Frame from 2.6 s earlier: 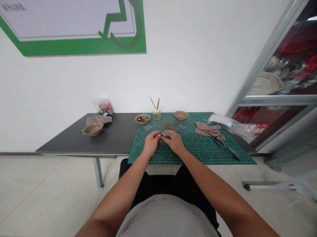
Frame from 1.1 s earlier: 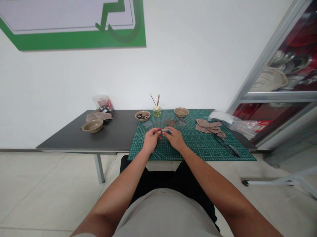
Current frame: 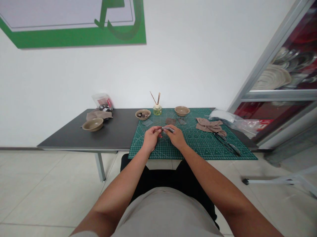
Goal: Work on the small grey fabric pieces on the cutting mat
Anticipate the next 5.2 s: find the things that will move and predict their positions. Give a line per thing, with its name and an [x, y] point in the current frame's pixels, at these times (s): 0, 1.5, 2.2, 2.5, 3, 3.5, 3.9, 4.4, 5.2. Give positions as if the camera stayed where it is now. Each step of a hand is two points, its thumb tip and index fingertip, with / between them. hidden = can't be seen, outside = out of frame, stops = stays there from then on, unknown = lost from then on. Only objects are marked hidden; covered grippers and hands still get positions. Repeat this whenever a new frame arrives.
right hand: [165, 129]/[163, 129] [167, 127]/[167, 127] [166, 128]/[165, 129] [164, 130]/[164, 130] [164, 130]/[164, 131] [164, 131]/[165, 131] [166, 129]/[166, 128] [164, 131]/[163, 130] [166, 128]/[168, 124]

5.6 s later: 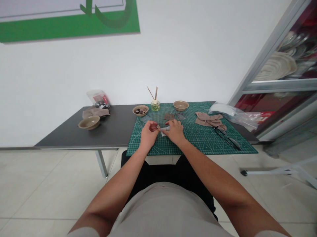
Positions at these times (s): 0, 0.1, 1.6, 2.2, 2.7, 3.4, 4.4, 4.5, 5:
small dark button: [158, 127] [161, 127] [164, 133] [163, 134] hidden hidden hidden hidden [163, 133]
left hand: [159, 129]/[157, 125] [160, 131]/[159, 126] [161, 135]/[163, 131] stops
right hand: [164, 130]/[166, 124] [164, 130]/[163, 127] [164, 135]/[162, 136] [163, 135]/[160, 136] [163, 134]/[161, 135] [162, 135]/[161, 136] [162, 135]/[162, 136] stops

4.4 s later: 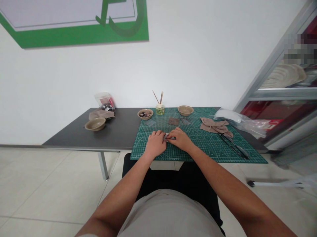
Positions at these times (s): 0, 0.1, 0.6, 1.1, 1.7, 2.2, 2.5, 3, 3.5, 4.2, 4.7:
small grey square piece: [166, 138] [166, 138] [166, 138] [167, 138] [167, 138] [166, 138] [166, 138] [166, 138] [168, 136] [171, 126] [169, 128]
small dark button: hidden hidden [168, 138] [168, 136] [169, 137] hidden hidden hidden hidden [161, 126] [162, 127]
left hand: [164, 140]/[166, 135] [164, 140]/[166, 135] [164, 140]/[166, 135] [164, 140]/[166, 136] [164, 140]/[166, 135] [164, 140]/[166, 136] [164, 140]/[166, 136] [166, 139]/[166, 134] [163, 137]/[163, 136] [162, 128]/[162, 127] [163, 130]/[161, 127]
right hand: [167, 139]/[167, 140] [166, 139]/[166, 139] [168, 139]/[168, 140] [168, 138]/[167, 139] [169, 139]/[168, 140] [168, 139]/[167, 140] [167, 139]/[167, 140] [167, 138]/[166, 138] [167, 141]/[168, 134] [171, 129]/[171, 128] [169, 129]/[167, 128]

